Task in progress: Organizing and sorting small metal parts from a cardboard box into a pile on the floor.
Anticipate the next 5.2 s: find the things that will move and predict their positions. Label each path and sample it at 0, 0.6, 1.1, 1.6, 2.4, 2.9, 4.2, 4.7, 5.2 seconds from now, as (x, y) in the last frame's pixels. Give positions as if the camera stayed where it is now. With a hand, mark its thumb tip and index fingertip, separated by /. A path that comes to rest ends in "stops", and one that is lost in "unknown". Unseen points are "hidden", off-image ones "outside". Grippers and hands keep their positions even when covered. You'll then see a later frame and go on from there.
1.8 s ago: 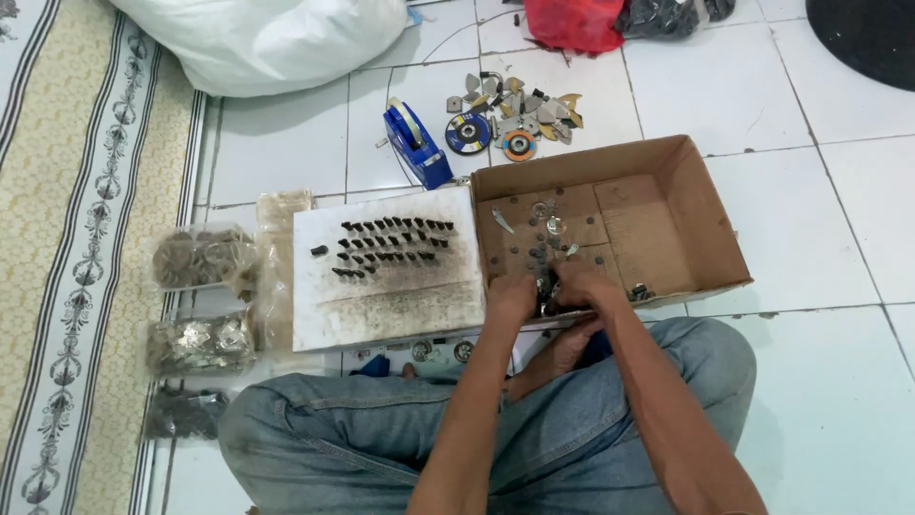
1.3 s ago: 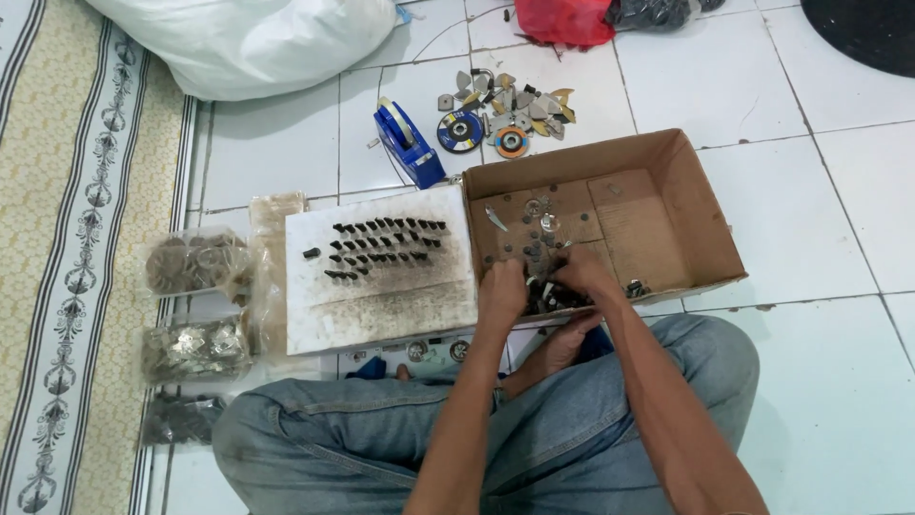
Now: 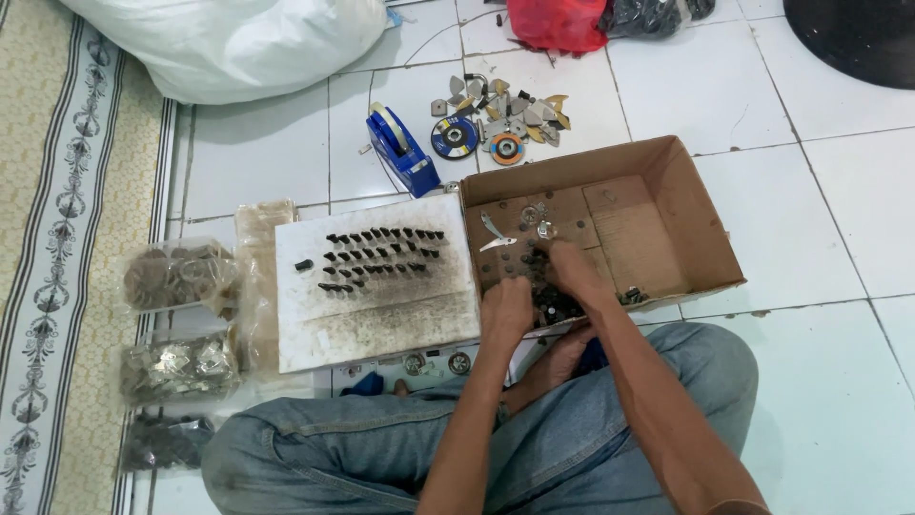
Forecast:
left hand: (519, 298)/(519, 308) (517, 297)/(508, 271) (507, 300)/(508, 313) (517, 287)/(516, 294) (509, 275)/(511, 278) (513, 270)/(517, 283) (502, 255)/(504, 241) (512, 254)/(513, 239) (520, 261)/(518, 247)
right hand: (545, 267)/(547, 253) (555, 303)/(546, 281) (553, 309)/(550, 285) (551, 286)/(544, 282) (542, 293)/(530, 280) (536, 278)/(532, 270) (524, 271)/(525, 272) (505, 272)/(511, 269) (505, 273)/(504, 263)

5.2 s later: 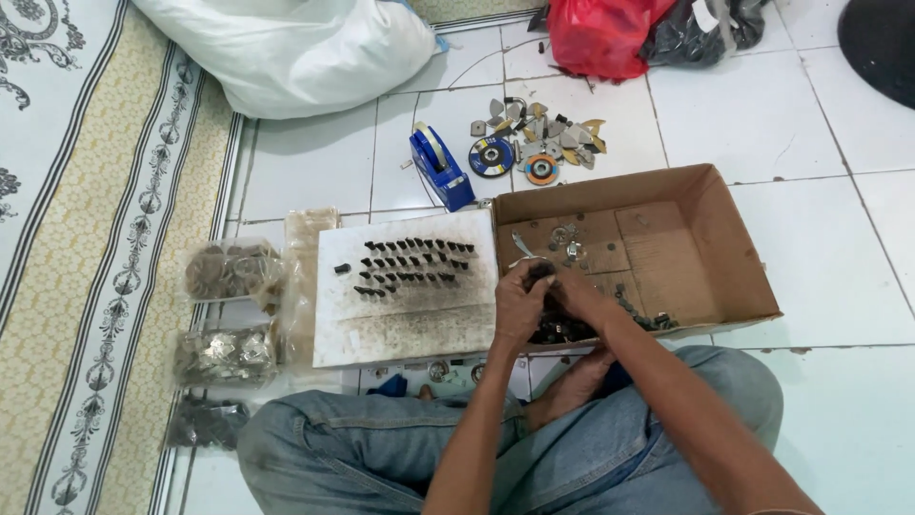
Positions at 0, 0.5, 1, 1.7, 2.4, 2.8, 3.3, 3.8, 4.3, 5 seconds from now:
small black metal clip: (540, 272) (544, 270) (549, 270) (563, 269) (562, 273) (561, 272) (459, 305) (416, 281) stops
left hand: (554, 277)/(552, 264) (543, 270)/(547, 259) (544, 267)/(542, 260) (548, 267)/(549, 262) (554, 269)/(553, 265) (550, 273)/(549, 267) (445, 327)/(436, 309) (413, 321)/(396, 294) (434, 319)/(433, 298) (547, 315)/(549, 323)
right hand: (537, 290)/(536, 280) (573, 272)/(569, 257) (585, 272)/(587, 263) (572, 265)/(577, 258) (570, 268)/(567, 263) (560, 277)/(565, 285) (451, 314)/(446, 305) (402, 291)/(392, 285) (478, 277)/(474, 270) (587, 287)/(582, 281)

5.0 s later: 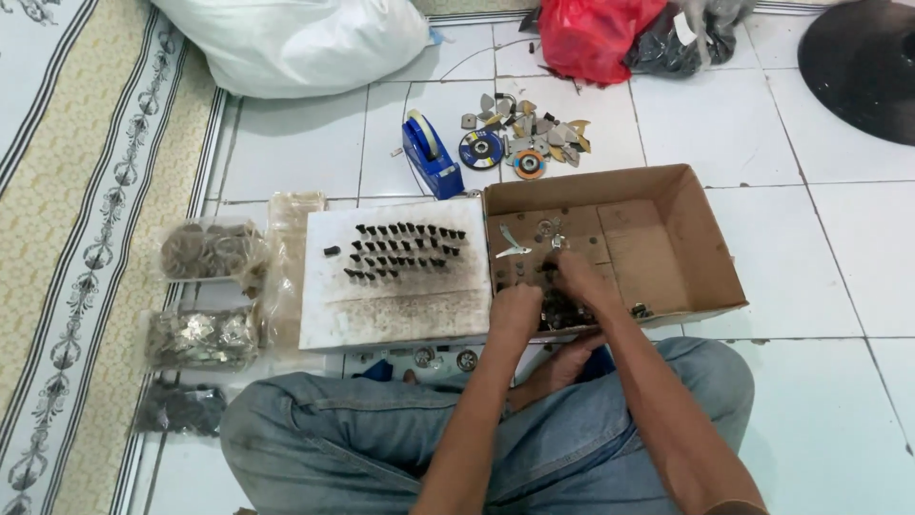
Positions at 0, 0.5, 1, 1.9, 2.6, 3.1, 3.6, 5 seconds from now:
left hand: (524, 303)/(526, 312) (530, 305)/(529, 315) (533, 305)/(533, 315) (535, 302)/(535, 315) (536, 301)/(537, 317) stops
right hand: (563, 280)/(558, 273) (537, 278)/(535, 274) (582, 268)/(575, 254) (563, 252)/(568, 245) (548, 245)/(556, 237) (567, 263)/(584, 256) (558, 264)/(579, 268) (536, 231)/(528, 227)

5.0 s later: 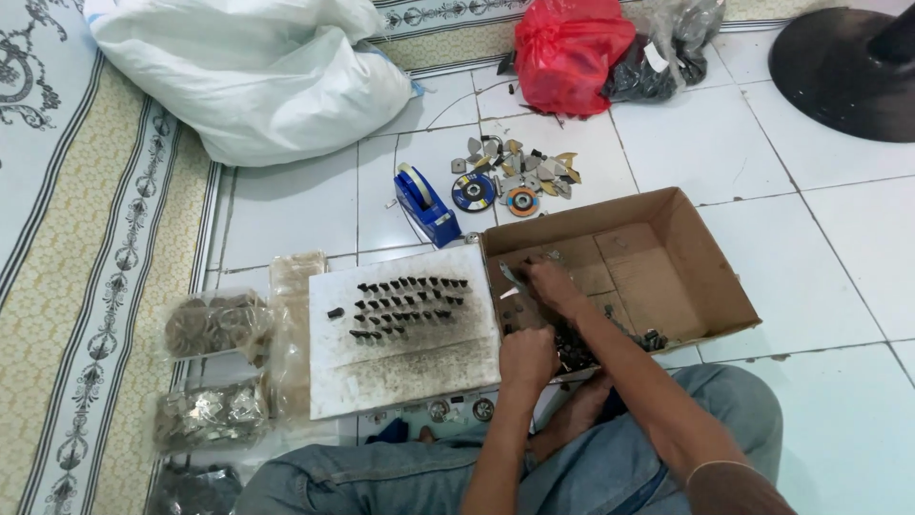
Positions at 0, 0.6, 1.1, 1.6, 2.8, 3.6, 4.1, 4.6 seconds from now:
left hand: (541, 343)/(541, 353) (538, 347)/(538, 357) (533, 344)/(534, 359) (529, 341)/(530, 355) (524, 335)/(527, 346) (528, 340)/(531, 351) (532, 339)/(535, 350) (534, 332)/(535, 346)
right hand: (527, 272)/(519, 268) (589, 310)/(600, 300) (586, 304)/(577, 288) (584, 319)/(582, 295) (562, 352)/(558, 322) (568, 354)/(572, 330) (576, 340)/(566, 322) (565, 340)/(554, 333)

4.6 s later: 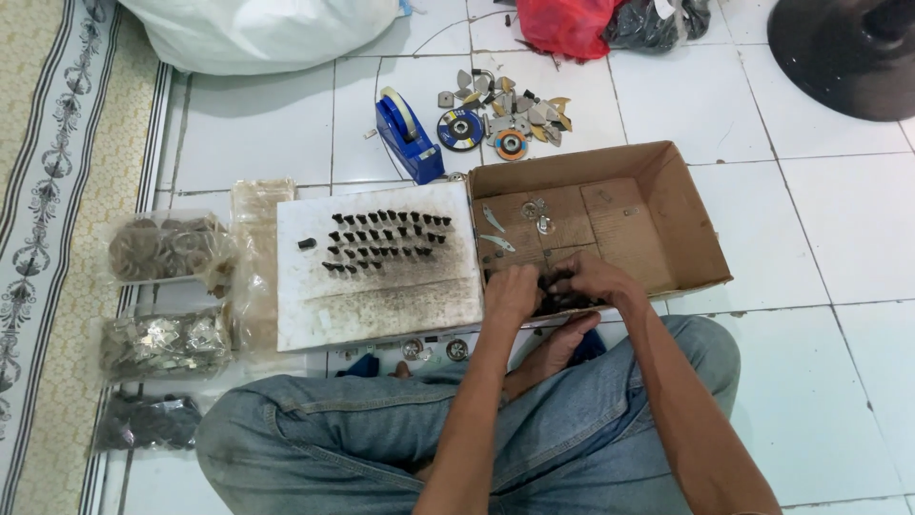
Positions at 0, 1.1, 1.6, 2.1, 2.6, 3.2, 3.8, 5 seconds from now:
small black metal clip: hidden hidden hidden hidden hidden (525, 245) (539, 248) (546, 240)
left hand: (527, 280)/(527, 294) (529, 295)/(526, 304) (524, 286)/(521, 254) (517, 280)/(513, 254) (519, 272)/(511, 252) (533, 244)/(532, 234) stops
right hand: (556, 290)/(546, 283) (577, 273)/(572, 264) (572, 275)/(567, 258) (527, 262)/(526, 260) (523, 268)/(530, 263) (555, 234)/(558, 229) (567, 231)/(569, 220) (558, 236)/(558, 227)

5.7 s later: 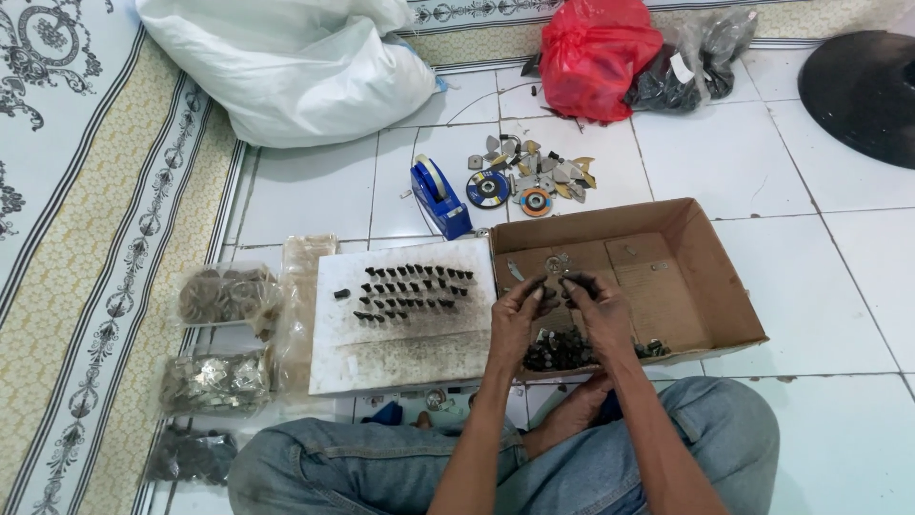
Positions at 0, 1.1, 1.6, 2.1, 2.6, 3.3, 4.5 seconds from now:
small black metal clip: (548, 290) (548, 291) (549, 292) (519, 304) (420, 310) stops
left hand: (539, 291)/(544, 278) (537, 291)/(536, 285) (542, 295)/(539, 289) (510, 313)/(510, 307) (409, 353)/(392, 330) (407, 346)/(395, 319) (533, 334)/(534, 311)
right hand: (569, 285)/(572, 276) (549, 296)/(560, 281) (540, 291)/(552, 293) (517, 312)/(516, 306) (416, 318)/(408, 311) (410, 318)/(403, 307) (558, 338)/(576, 335)

